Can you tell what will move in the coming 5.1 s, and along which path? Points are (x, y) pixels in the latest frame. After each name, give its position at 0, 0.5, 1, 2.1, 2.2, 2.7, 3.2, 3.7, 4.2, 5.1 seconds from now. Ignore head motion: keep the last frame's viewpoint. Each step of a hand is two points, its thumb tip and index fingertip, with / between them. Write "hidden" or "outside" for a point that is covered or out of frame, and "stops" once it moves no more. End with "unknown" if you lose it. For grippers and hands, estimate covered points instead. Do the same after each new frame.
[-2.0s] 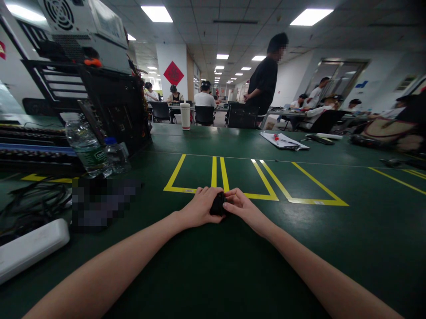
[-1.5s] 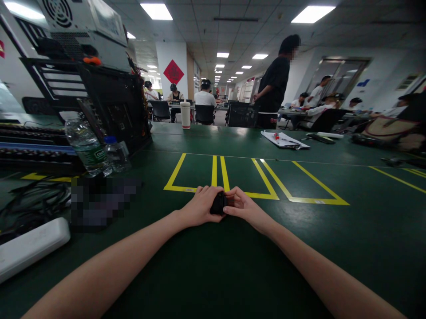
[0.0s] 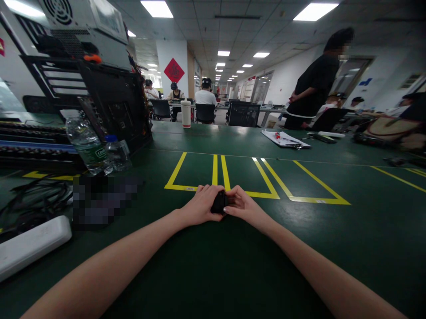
right hand: (226, 210)/(228, 199) (226, 206)/(226, 197) (226, 204)/(227, 196) (227, 207)/(228, 199) (227, 210)/(229, 199) (226, 201)/(224, 195) (226, 199)/(225, 195) (226, 200)/(226, 194) (225, 205)/(225, 193) (226, 198)/(226, 193)

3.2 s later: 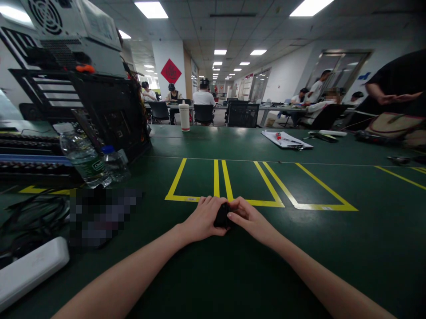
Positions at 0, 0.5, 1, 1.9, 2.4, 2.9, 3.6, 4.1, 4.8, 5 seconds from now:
black computer mouse: (223, 216) (223, 214) (223, 214) (223, 215) (223, 216) (222, 216) (223, 216) (217, 223) stops
left hand: (228, 231)/(230, 205) (227, 229)/(231, 205) (226, 230)/(231, 205) (228, 229)/(231, 204) (228, 230)/(230, 205) (226, 231)/(230, 206) (226, 231)/(230, 206) (222, 237)/(225, 211) stops
right hand: (230, 215)/(228, 210) (229, 217)/(229, 208) (229, 221)/(228, 208) (230, 214)/(229, 207) (231, 218)/(230, 210) (230, 226)/(230, 212) (230, 225)/(230, 212) (225, 230)/(222, 215) (224, 230)/(222, 216) (225, 233)/(223, 217)

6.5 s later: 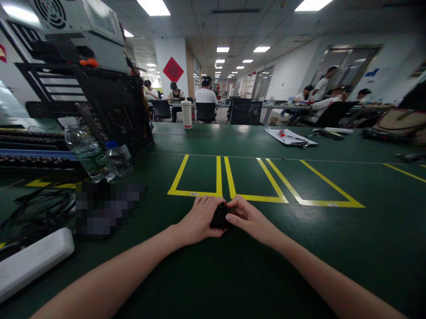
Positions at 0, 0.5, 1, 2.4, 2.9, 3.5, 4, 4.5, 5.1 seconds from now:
right hand: (228, 219)/(227, 210) (228, 226)/(227, 211) (227, 228)/(227, 210) (228, 223)/(228, 211) (228, 224)/(226, 210) (227, 220)/(225, 209) (228, 216)/(226, 208) (228, 221)/(228, 211) (228, 226)/(226, 209)

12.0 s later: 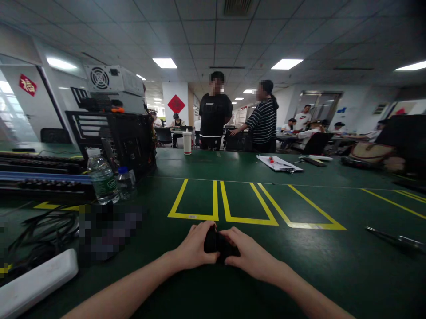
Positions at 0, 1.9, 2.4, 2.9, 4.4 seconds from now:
black computer mouse: (217, 244) outside (225, 233) (219, 235) (220, 235)
left hand: (218, 256)/(218, 228) outside/(81, 305) (228, 243)/(233, 223) (223, 252)/(227, 216) (224, 250)/(228, 226)
right hand: (227, 263)/(220, 240) (227, 252)/(224, 254) (226, 225)/(224, 217) (223, 239)/(225, 217) (225, 233)/(225, 228)

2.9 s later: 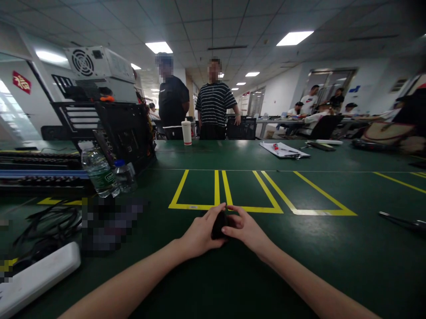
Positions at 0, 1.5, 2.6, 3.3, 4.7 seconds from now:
left hand: (225, 242)/(228, 206) (226, 240)/(229, 216) stops
right hand: (224, 229)/(227, 207) (227, 223)/(226, 218) stops

